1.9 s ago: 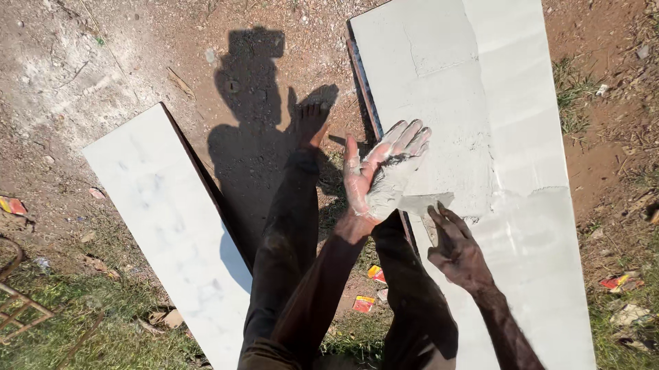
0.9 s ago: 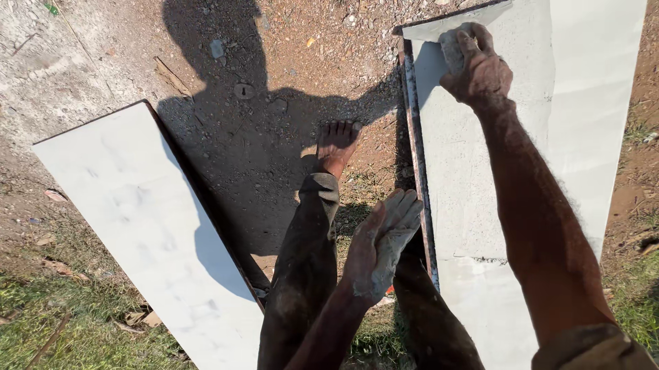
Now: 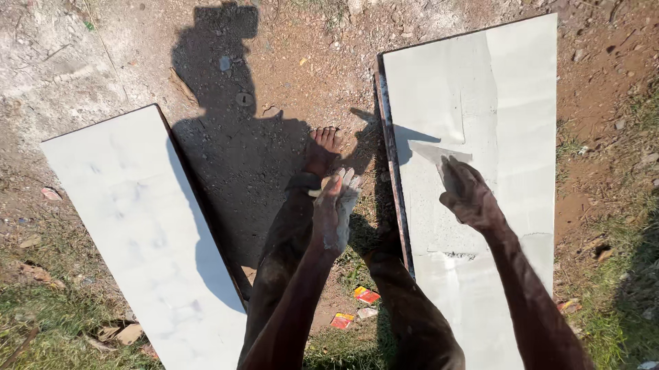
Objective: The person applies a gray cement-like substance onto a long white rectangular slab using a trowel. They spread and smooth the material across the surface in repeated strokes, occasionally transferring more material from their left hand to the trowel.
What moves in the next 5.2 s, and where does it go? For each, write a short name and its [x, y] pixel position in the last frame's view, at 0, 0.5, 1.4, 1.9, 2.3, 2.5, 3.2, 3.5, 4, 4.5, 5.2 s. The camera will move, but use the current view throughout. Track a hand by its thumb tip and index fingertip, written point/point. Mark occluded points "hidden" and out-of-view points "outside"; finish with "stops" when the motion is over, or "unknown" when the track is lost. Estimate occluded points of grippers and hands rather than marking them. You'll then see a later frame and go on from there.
metal trowel with wide blade: [443, 162] [392, 246] [418, 70] [424, 99] [437, 204] [439, 246] [545, 357] [560, 358] [581, 339] [549, 150] [492, 58]
left hand: [335, 181]/[347, 175] [355, 188]/[389, 180] [330, 179]/[358, 179] [321, 172]/[356, 173] [323, 187]/[353, 174] [329, 198]/[359, 188] [450, 264]/[464, 268] [479, 268]/[531, 282] [577, 285]/[589, 255] [417, 208]/[454, 205] [416, 200]/[443, 197]
right hand: [439, 199]/[442, 169] [401, 289]/[403, 248] [412, 107]/[428, 65] [420, 135]/[431, 99] [433, 238]/[437, 205] [435, 276]/[440, 241] outside/[530, 357] outside/[565, 368] outside/[585, 333] [545, 190]/[546, 156] [491, 94]/[506, 49]

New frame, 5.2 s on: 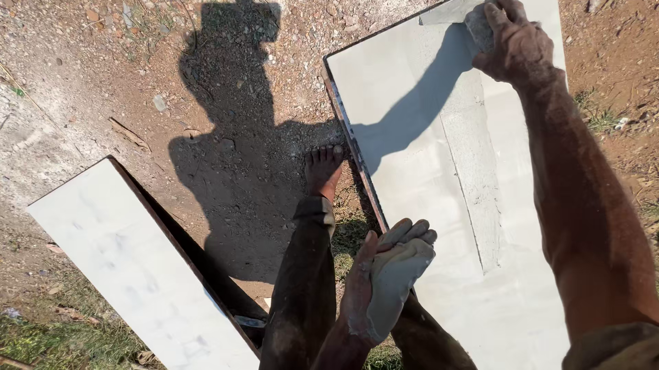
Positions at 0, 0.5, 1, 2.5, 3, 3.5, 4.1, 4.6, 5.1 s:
metal trowel with wide blade: [476, 18] [487, 57] [492, 213] [490, 265] [539, 330] [595, 177] outside outside [551, 73]
left hand: [367, 238]/[407, 224] [372, 236]/[410, 223] [386, 236]/[404, 205] [386, 259]/[409, 240] [492, 286]/[505, 274] [377, 242]/[395, 207] [400, 246]/[410, 231] [412, 243]/[422, 228] [425, 249]/[431, 226]
right hand: [479, 66]/[493, 2] [482, 104]/[500, 55] [495, 258]/[502, 214] [475, 293]/[492, 266] outside/[532, 327] [586, 244]/[576, 183] [512, 53]/outside [510, 45]/outside [544, 117]/[567, 64]

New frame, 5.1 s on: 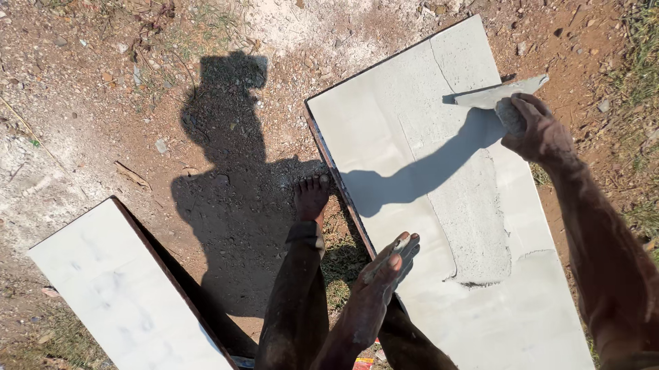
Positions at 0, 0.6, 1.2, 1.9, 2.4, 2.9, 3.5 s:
metal trowel with wide blade: [502, 101] [449, 55] [515, 184] [490, 176] [527, 252] [494, 326] [457, 235]
left hand: [396, 254]/[406, 237] [388, 249]/[402, 236] [407, 270]/[416, 249] [397, 275]/[408, 255] [403, 291]/[409, 271] [453, 251]/[472, 258] [360, 240]/[404, 219]
right hand: [502, 137]/[514, 92] [452, 93]/[462, 44] [512, 215]/[520, 182] [492, 213]/[499, 174] [518, 287]/[531, 256] outside/[516, 334] [463, 272]/[466, 228]

